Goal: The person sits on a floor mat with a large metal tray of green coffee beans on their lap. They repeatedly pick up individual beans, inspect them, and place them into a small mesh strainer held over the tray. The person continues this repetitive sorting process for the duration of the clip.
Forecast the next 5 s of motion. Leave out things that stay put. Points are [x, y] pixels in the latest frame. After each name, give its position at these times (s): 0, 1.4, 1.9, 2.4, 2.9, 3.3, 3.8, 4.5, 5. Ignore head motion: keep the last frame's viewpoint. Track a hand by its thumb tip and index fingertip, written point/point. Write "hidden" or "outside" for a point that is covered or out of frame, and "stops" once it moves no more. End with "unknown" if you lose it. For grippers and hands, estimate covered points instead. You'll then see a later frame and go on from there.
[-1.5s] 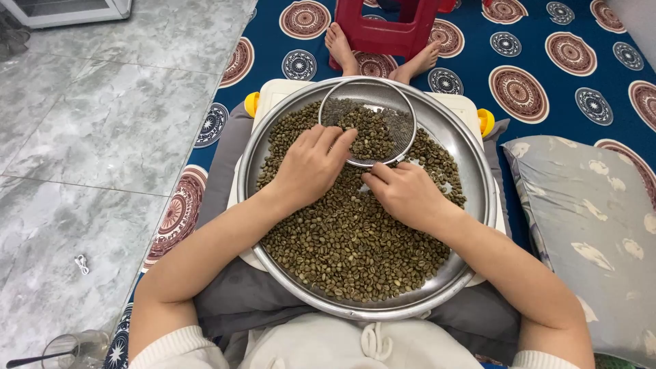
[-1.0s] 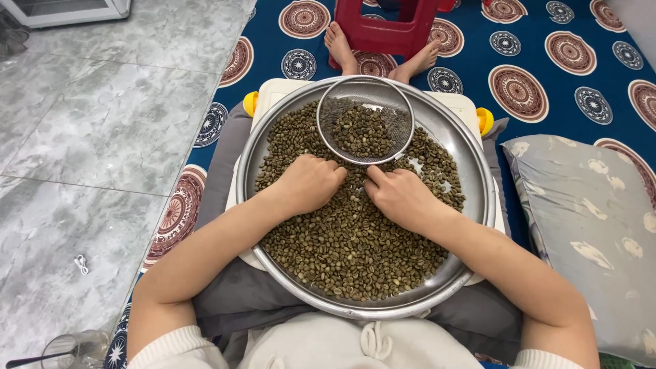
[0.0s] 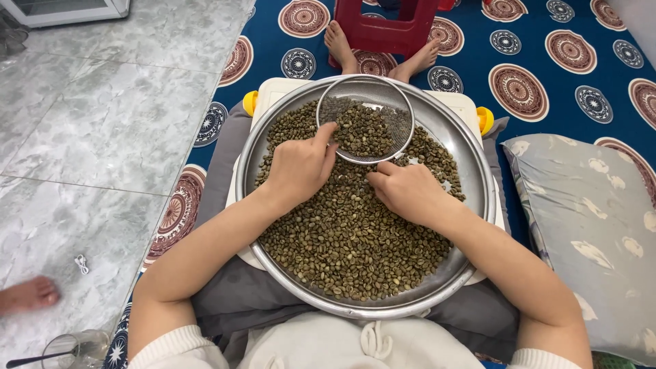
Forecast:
left hand: [329, 142]/[329, 128] [338, 190]/[334, 182] [337, 152]/[337, 149] [338, 177]/[338, 174] [333, 180]/[333, 174] [334, 182]/[332, 176] [326, 139]/[331, 135] [308, 156]/[309, 156] [313, 164]/[311, 158]
right hand: [382, 184]/[375, 179] [371, 188]/[371, 184] [372, 189]/[374, 189] [386, 146]/[382, 142] [392, 181]/[393, 179] [383, 182]/[391, 180] [393, 143]/[390, 124] [409, 176]/[413, 178] [409, 170]/[415, 179]

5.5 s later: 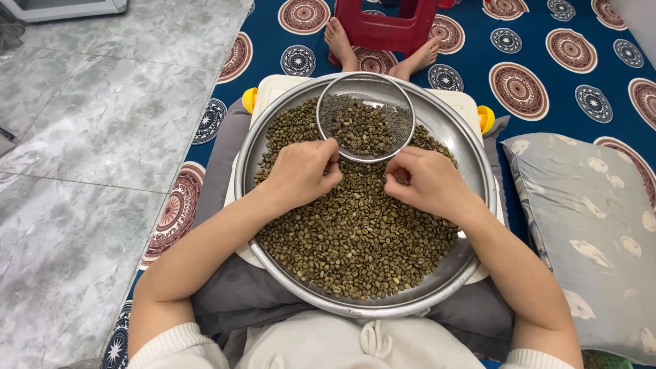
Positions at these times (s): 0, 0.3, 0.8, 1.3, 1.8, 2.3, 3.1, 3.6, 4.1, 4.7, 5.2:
left hand: [330, 164]/[328, 163] [333, 142]/[338, 119] [314, 161]/[318, 158] [316, 169]/[321, 160] [324, 173]/[325, 169] [330, 143]/[339, 148] [330, 172]/[329, 166] [343, 164]/[343, 163] [337, 171]/[337, 168] [334, 176]/[332, 171] [332, 141]/[340, 139]
right hand: [389, 176]/[394, 177] [399, 141]/[396, 134] [408, 175]/[412, 175] [408, 180]/[406, 175] [388, 171]/[388, 171] [405, 155]/[409, 155] [393, 179]/[399, 177] [390, 158]/[385, 152] [400, 179]/[400, 176] [390, 185]/[395, 184] [402, 142]/[403, 136]

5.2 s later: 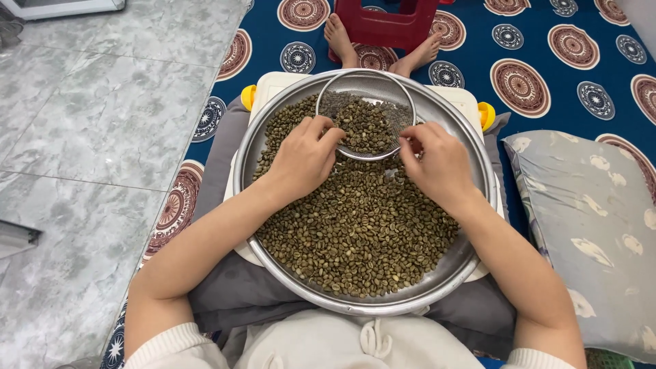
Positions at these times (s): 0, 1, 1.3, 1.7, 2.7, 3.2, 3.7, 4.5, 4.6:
left hand: [331, 140]/[340, 138] [317, 153]/[316, 146] [318, 149]/[318, 145] [328, 136]/[328, 140] [331, 168]/[331, 162] [342, 150]/[345, 151] [346, 156]/[349, 158] [348, 168]/[348, 166] [339, 150]/[345, 150]
right hand: [401, 141]/[402, 135] [409, 171]/[415, 173] [394, 152]/[394, 147] [398, 171]/[399, 171] [395, 140]/[398, 130] [387, 177]/[385, 173] [378, 186]/[386, 183] [381, 169]/[381, 168] [377, 184]/[380, 184]

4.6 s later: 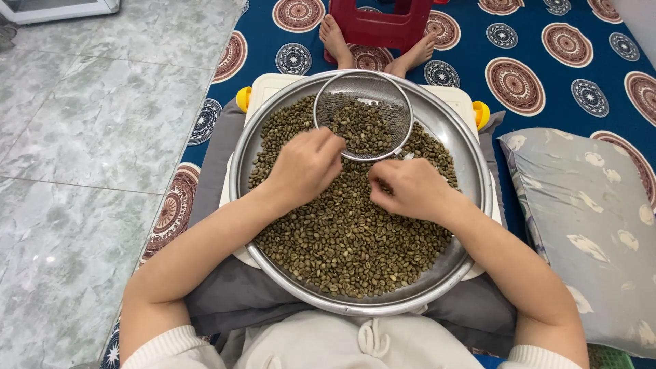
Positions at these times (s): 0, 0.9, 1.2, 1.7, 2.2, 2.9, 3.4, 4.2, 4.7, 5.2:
left hand: [334, 149]/[340, 148] [343, 190]/[340, 187] [354, 172]/[353, 171] [339, 152]/[342, 154] [338, 201]/[337, 196] [332, 140]/[330, 136] [339, 203]/[338, 198] [342, 206]/[341, 201] [337, 198]/[339, 188] [348, 228]/[350, 216]
right hand: [373, 183]/[375, 182] [378, 160]/[375, 156] [381, 161]/[377, 158] [372, 204]/[373, 202] [377, 198]/[377, 195] [366, 210]/[364, 208] [373, 211]/[371, 207] [368, 215]/[364, 213] [379, 205]/[381, 203] [374, 224]/[371, 222]

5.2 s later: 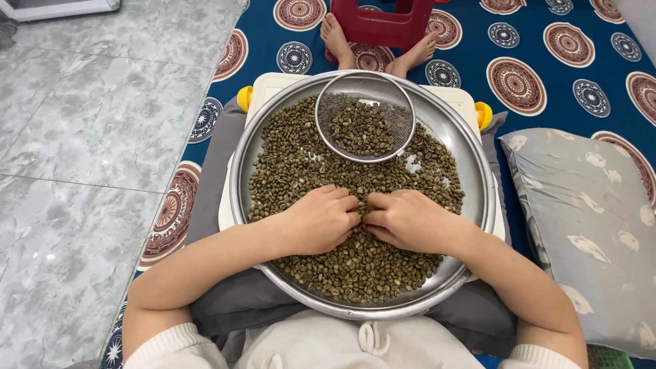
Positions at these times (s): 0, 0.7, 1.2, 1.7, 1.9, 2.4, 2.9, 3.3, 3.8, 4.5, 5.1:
left hand: [348, 227]/[351, 216] [336, 187]/[337, 177] [353, 216]/[351, 211] [351, 220]/[357, 207] [355, 215]/[358, 210] [340, 160]/[354, 144] [348, 219]/[350, 209] [349, 214]/[355, 203] [335, 143]/[343, 142] [320, 188]/[321, 186] [336, 161]/[341, 163]
right hand: [374, 224]/[371, 221] [384, 198]/[392, 192] [373, 221]/[371, 222] [377, 181]/[371, 177] [382, 146]/[377, 132] [372, 218]/[365, 215] [371, 213]/[372, 213] [378, 151]/[383, 150] [389, 217]/[386, 215] [382, 212]/[384, 210] [405, 167]/[400, 163]

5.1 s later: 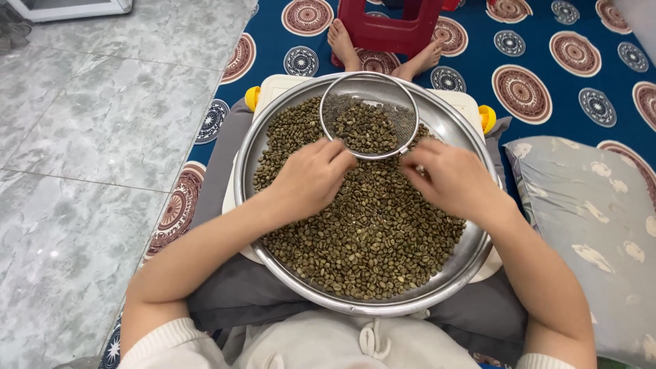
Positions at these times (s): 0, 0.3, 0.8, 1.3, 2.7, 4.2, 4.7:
left hand: [342, 162]/[348, 164] [350, 131]/[351, 127] [314, 182]/[315, 177] [319, 184]/[321, 179] [327, 205]/[326, 198] [341, 118]/[344, 118] [317, 186]/[315, 181]
right hand: [410, 169]/[406, 166] [427, 206]/[421, 203] [415, 205]/[420, 205] [396, 153]/[401, 152] [414, 213]/[413, 213] [420, 213]/[418, 213] [420, 123]/[416, 119]

